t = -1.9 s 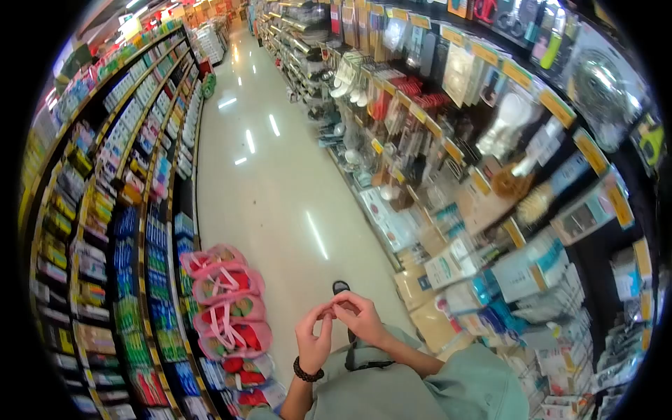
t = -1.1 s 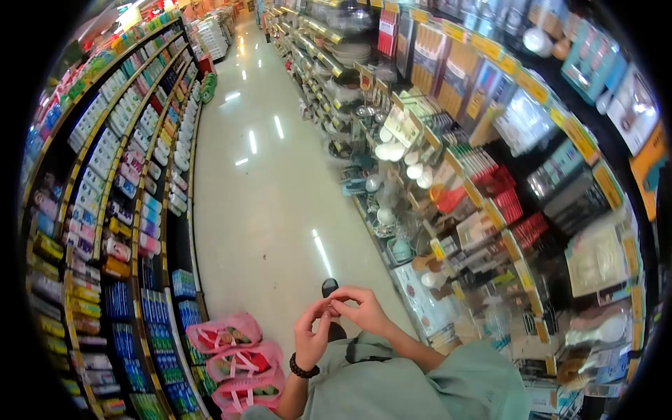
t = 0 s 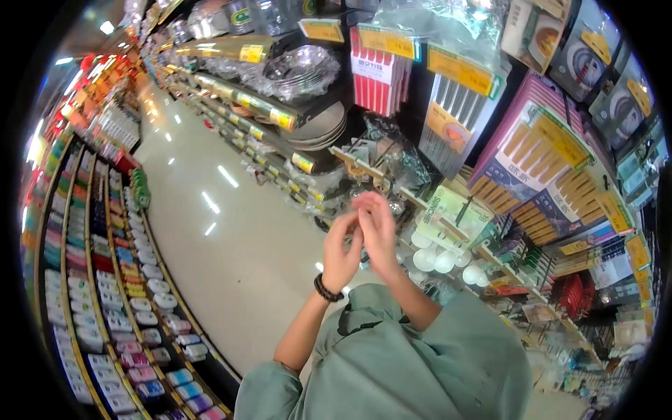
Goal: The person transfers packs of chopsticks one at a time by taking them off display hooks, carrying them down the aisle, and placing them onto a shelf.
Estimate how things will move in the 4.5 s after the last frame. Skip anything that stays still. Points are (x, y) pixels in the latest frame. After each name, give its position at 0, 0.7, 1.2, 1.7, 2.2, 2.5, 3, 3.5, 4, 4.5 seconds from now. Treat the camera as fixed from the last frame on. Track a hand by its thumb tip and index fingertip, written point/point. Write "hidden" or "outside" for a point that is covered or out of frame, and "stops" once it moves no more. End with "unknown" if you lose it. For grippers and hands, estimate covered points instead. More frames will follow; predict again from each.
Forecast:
red chopstick pack: (372, 69) (375, 73) (341, 80) (282, 121) (327, 334) (395, 411) outside outside hidden hidden
left hand: (360, 230)/(360, 213) (363, 103)/(356, 89) (321, 121)/(329, 115) (257, 172)/(264, 163) (283, 332)/(297, 321) (346, 388)/(365, 384) outside outside outside outside
right hand: (361, 210)/(362, 196) (379, 109)/(396, 103) (342, 129)/(352, 123) (281, 189)/(295, 173) (294, 354)/(314, 344) (346, 414)/(359, 409) outside outside outside unknown

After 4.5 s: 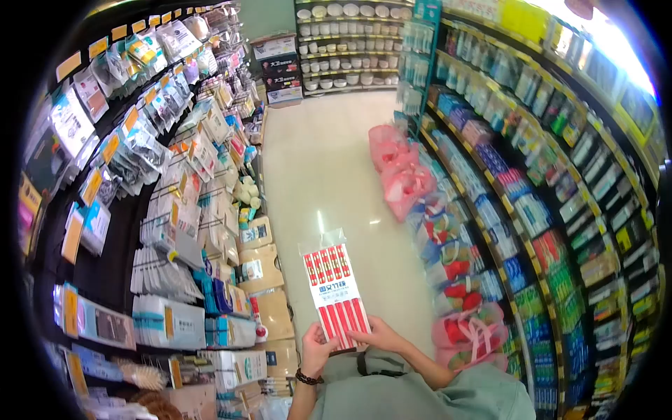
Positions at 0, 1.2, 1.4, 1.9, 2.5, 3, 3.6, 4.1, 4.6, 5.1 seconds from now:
red chopstick pack: (334, 290) (290, 109) (288, 98) (282, 69) (283, 54) (274, 50) (270, 43) (262, 35) stops
left hand: (339, 336)/(332, 323) (291, 118)/(287, 116) (288, 106)/(285, 106) (280, 72)/(278, 72) (280, 56)/(280, 56) (273, 51)/(272, 52) (271, 44)/(269, 45) (262, 37)/(259, 37) (255, 37)/(254, 37) (262, 36)/(261, 35)
right hand: (350, 334)/(348, 325) (295, 116)/(295, 119) (291, 103)/(292, 107) (284, 73)/(285, 76) (285, 54)/(285, 56) (278, 51)/(278, 53) (275, 44)/(275, 45) (267, 36)/(267, 37) (261, 35)/(260, 36) (267, 35)/(265, 36)

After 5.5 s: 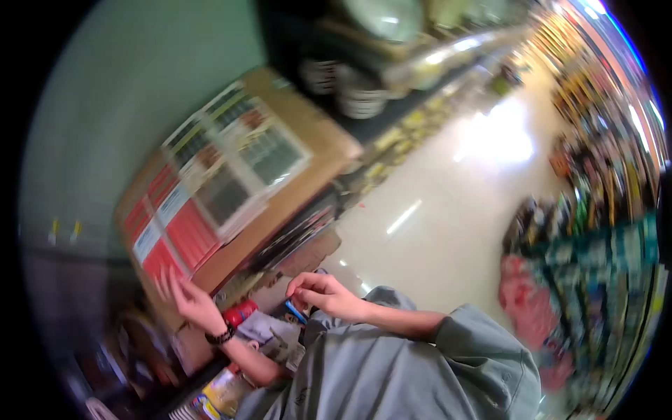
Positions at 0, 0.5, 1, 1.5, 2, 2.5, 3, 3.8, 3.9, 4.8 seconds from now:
left hand: (182, 278)/(174, 264) (507, 325)/(514, 323) (526, 364)/(529, 365) (555, 373)/(554, 375) (553, 396)/(551, 398) (556, 409)/(555, 411) (562, 412)/(561, 413) outside outside outside
right hand: (298, 293)/(291, 296) (525, 320)/(522, 316) (529, 369)/(529, 365) (553, 378)/(554, 375) (551, 397)/(551, 395) (555, 411)/(554, 409) (560, 414)/(560, 413) outside outside outside

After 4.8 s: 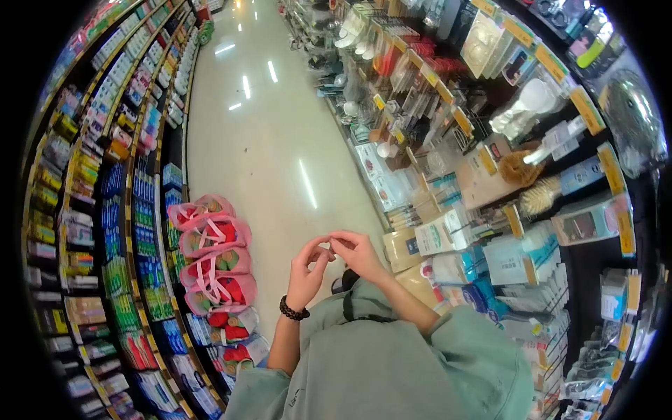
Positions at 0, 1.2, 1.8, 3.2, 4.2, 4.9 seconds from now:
red chopstick pack: hidden outside outside outside outside (281, 25)
left hand: (327, 253)/(329, 238) (294, 44)/(297, 39) (306, 5)/(309, 1) outside outside (282, 33)/(285, 37)
right hand: (333, 242)/(328, 238) (300, 39)/(296, 41) outside outside outside (281, 26)/(287, 31)

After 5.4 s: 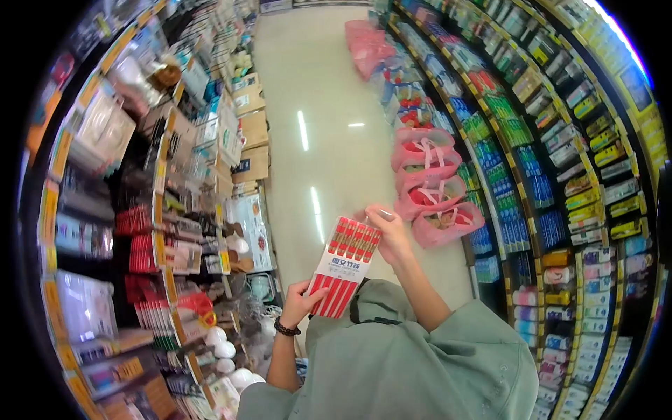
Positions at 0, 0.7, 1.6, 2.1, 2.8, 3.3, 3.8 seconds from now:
red chopstick pack: (344, 264) (328, 99) (297, 13) (286, 1) outside outside outside
left hand: (324, 290)/(325, 287) (309, 132)/(308, 137) (287, 29)/(288, 33) (278, 11)/(280, 14) outside outside outside
right hand: (371, 210)/(364, 211) (351, 81)/(347, 83) (317, 5)/(315, 7) outside outside outside outside

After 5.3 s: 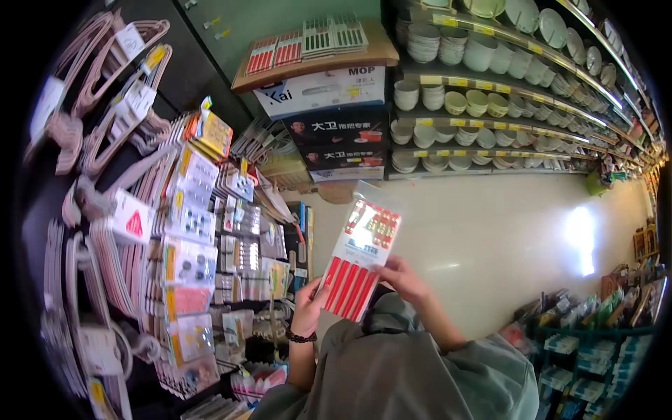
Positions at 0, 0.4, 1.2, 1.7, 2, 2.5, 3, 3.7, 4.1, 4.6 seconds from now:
red chopstick pack: (362, 252) (304, 131) (286, 46) (289, 43) (286, 46) (286, 46) hidden hidden hidden hidden
left hand: (327, 285)/(333, 279) (298, 160)/(290, 152) (275, 54)/(268, 49) (291, 50)/(291, 41) (293, 42)/(292, 37) (430, 92)/(437, 93) (522, 242)/(526, 249) (547, 380)/(545, 384) outside outside
right hand: (376, 265)/(367, 261) (324, 157)/(321, 166) (292, 55)/(289, 59) (291, 57)/(286, 59) (307, 58)/(304, 59) (404, 97)/(405, 94) (513, 240)/(515, 236) (538, 396)/(540, 393) outside outside

